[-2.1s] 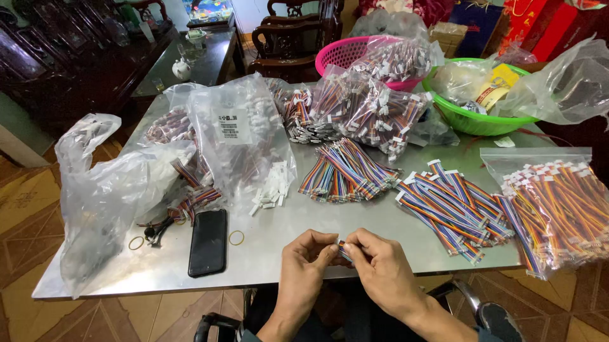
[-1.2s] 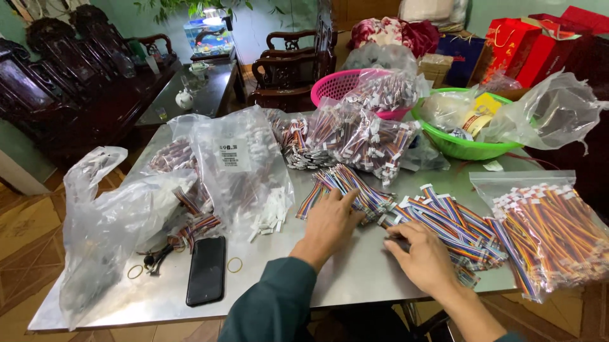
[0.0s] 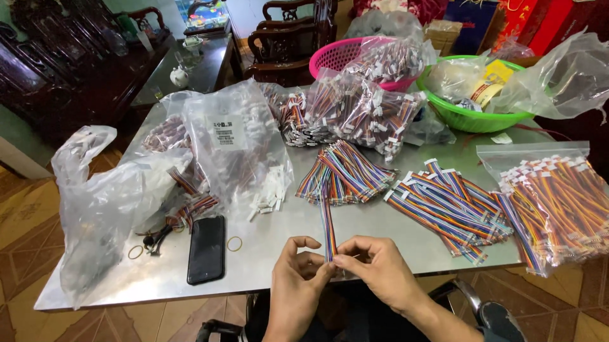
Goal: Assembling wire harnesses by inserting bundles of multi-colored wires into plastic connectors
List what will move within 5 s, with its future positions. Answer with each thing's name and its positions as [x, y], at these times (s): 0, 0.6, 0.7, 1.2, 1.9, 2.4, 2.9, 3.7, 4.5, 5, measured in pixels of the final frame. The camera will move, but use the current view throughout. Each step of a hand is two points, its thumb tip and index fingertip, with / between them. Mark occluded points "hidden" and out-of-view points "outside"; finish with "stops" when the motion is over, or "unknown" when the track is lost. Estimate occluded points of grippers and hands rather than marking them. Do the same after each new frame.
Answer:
rainbow ribbon cable: [328, 233] [339, 242] [341, 242] [344, 253] [352, 284] [349, 300] [348, 302] [351, 304] [381, 277] [356, 243]
left hand: [335, 262]/[318, 250] [341, 275]/[324, 240] [342, 280]/[327, 239] [342, 294]/[330, 240] [342, 282]/[339, 260] [340, 262]/[339, 267] [342, 261]/[336, 265] [341, 262]/[339, 265] [272, 228]/[261, 220] [268, 227]/[267, 220]
right hand: [333, 259]/[333, 260] [332, 265]/[328, 264] [330, 266]/[333, 274] [334, 266]/[341, 272] [344, 259]/[355, 263] [335, 270]/[351, 283] [336, 272]/[357, 283] [334, 274]/[354, 284] [351, 248]/[352, 256] [350, 246]/[366, 260]

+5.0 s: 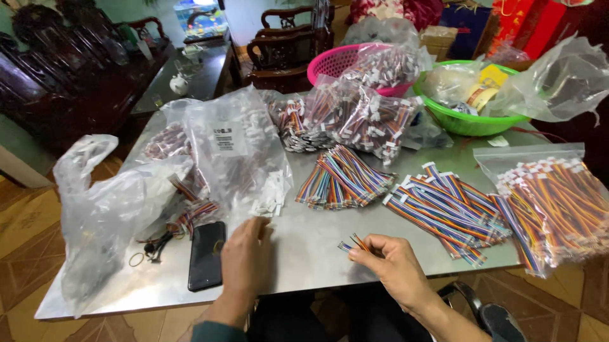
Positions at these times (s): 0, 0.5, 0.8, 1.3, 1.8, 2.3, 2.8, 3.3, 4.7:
rainbow ribbon cable: [356, 247] [346, 259] [345, 261] [348, 262] [351, 263] [357, 264] [352, 261] [382, 294] [357, 269]
small white plastic connector: hidden [330, 254] [332, 257] [336, 260] [336, 261] [338, 262] [337, 261] [336, 259] [303, 247]
left hand: [268, 232]/[267, 225] [326, 254]/[330, 244] [328, 257]/[334, 249] [333, 262]/[338, 253] [332, 266]/[339, 251] [336, 266]/[341, 254] [335, 265]/[340, 255] [334, 263]/[338, 251] [361, 301]/[360, 311]
right hand: [350, 250]/[366, 264] [345, 263]/[340, 270] [343, 265]/[343, 275] [345, 267]/[358, 281] [346, 270]/[359, 281] [349, 268]/[363, 281] [346, 270]/[359, 280] [348, 268]/[348, 282] [363, 238]/[357, 242]

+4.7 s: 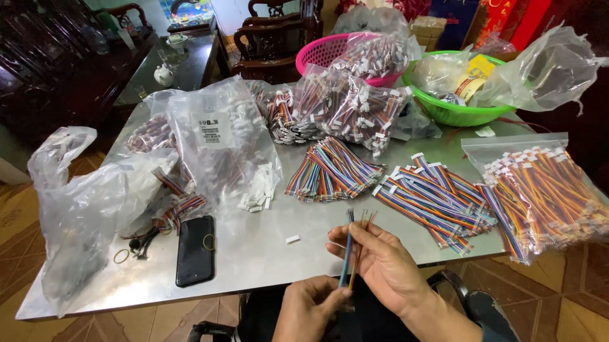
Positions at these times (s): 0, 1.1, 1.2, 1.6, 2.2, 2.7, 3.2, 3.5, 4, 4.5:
rainbow ribbon cable: [347, 258] [349, 271] [350, 275] [339, 296] [350, 302] [358, 299] [337, 257] [341, 241] [340, 242] [332, 248]
small white plastic connector: [293, 239] [293, 239] [293, 239] [293, 239] [293, 239] [293, 239] [293, 239] [299, 240] [309, 240] [321, 241]
left hand: [351, 290]/[350, 300] [355, 310]/[346, 320] [353, 317]/[346, 323] [328, 260]/[325, 264] [331, 263]/[324, 269] [327, 267]/[322, 275] [326, 255]/[327, 266] [292, 248]/[293, 234] [293, 243]/[291, 243] [317, 240]/[321, 234]
right hand: [353, 228]/[347, 232] [342, 246]/[341, 247] [339, 250]/[340, 254] [325, 273]/[339, 282] [327, 280]/[330, 286] [327, 279]/[333, 288] [330, 263]/[340, 277] [336, 245]/[347, 257] [337, 245]/[342, 255] [333, 250]/[328, 255]

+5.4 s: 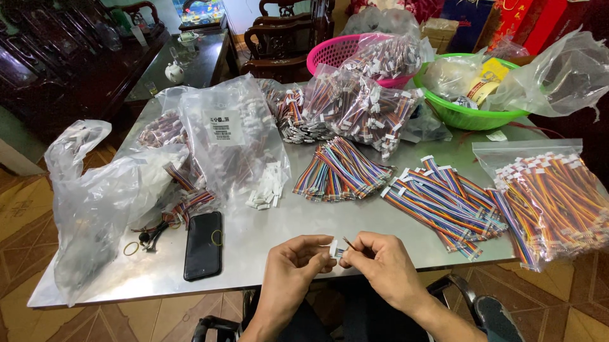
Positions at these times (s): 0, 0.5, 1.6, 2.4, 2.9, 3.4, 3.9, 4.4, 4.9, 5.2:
rainbow ribbon cable: [347, 248] [343, 253] [343, 248] [341, 249] [335, 251] [335, 250] [357, 276] [349, 283] [355, 283] [358, 285]
left hand: [331, 253]/[334, 241] [328, 253]/[329, 243] [330, 249]/[332, 238] [331, 250]/[332, 240] [326, 242]/[329, 251] [326, 247]/[326, 261] [325, 238]/[323, 254] [332, 248]/[330, 235] [331, 249]/[332, 237] [333, 250]/[335, 241]
right hand: [345, 254]/[345, 266] [340, 252]/[342, 263] [340, 251]/[342, 260] [337, 252]/[338, 260] [331, 254]/[335, 267] [331, 254]/[328, 263] [336, 251]/[332, 253] [335, 253]/[334, 255] [335, 252]/[335, 259] [334, 256]/[340, 264]

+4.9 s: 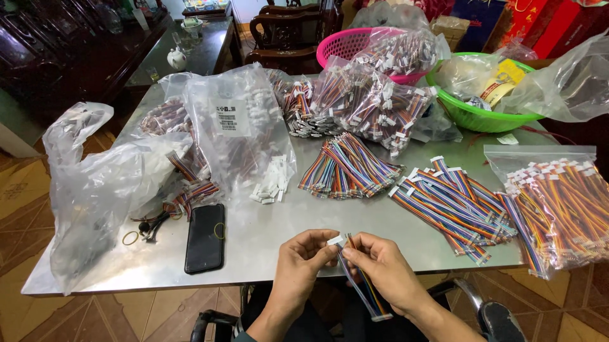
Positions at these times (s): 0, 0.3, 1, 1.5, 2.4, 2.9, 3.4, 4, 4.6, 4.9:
rainbow ribbon cable: [362, 283] [364, 285] [367, 285] [356, 292] [347, 249] [357, 275] [358, 306] [379, 298] [378, 299] [374, 302]
small white plastic connector: [335, 241] [337, 243] [338, 241] [338, 241] [343, 190] [354, 221] [348, 234] [340, 252] stops
left hand: [338, 247]/[339, 235] [339, 249]/[341, 239] [337, 243]/[341, 247] [337, 244]/[336, 250] [361, 292]/[356, 301] [366, 322]/[349, 328] [353, 261]/[346, 266] [355, 260]/[349, 244] [340, 254]/[340, 250] [340, 252]/[343, 246]
right hand: [342, 251]/[341, 258] [341, 254]/[347, 262] [340, 255]/[340, 256] [335, 257]/[342, 267] [350, 267]/[356, 277] [364, 241]/[366, 247] [344, 269]/[353, 281] [349, 260]/[355, 270] [358, 257]/[359, 265] [355, 259]/[356, 269]

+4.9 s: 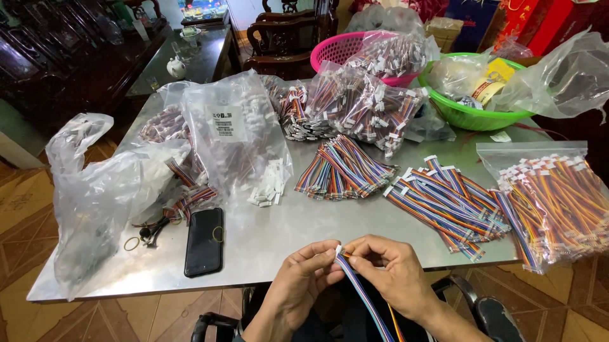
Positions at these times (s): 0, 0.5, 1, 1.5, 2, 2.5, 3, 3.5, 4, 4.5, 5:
rainbow ribbon cable: [369, 300] [370, 300] [375, 298] [356, 267] [353, 262] [354, 266] [352, 264] [356, 269] [372, 239] hidden hidden
small white plastic connector: [339, 250] [341, 252] [344, 252] [341, 250] [341, 248] [341, 250] [340, 248] [335, 249] [348, 227] hidden hidden
rainbow ribbon cable: hidden hidden hidden hidden hidden hidden hidden hidden hidden [342, 167] [312, 211]
left hand: [335, 252]/[338, 246] [337, 254]/[341, 249] [345, 259]/[344, 252] [343, 255]/[342, 250] [343, 254]/[341, 249] [342, 256]/[340, 252] [342, 252]/[339, 249] [337, 255]/[335, 249] [334, 245]/[330, 233] [331, 247]/[331, 245] [328, 231]/[331, 233]
right hand: [349, 258]/[350, 269] [352, 257]/[352, 269] [355, 258]/[357, 270] [352, 257]/[348, 265] [351, 254]/[353, 266] [349, 254]/[350, 265] [346, 254]/[344, 260] [342, 256]/[340, 262] [368, 239]/[374, 249] [355, 180]/[364, 180] [334, 241]/[334, 237]

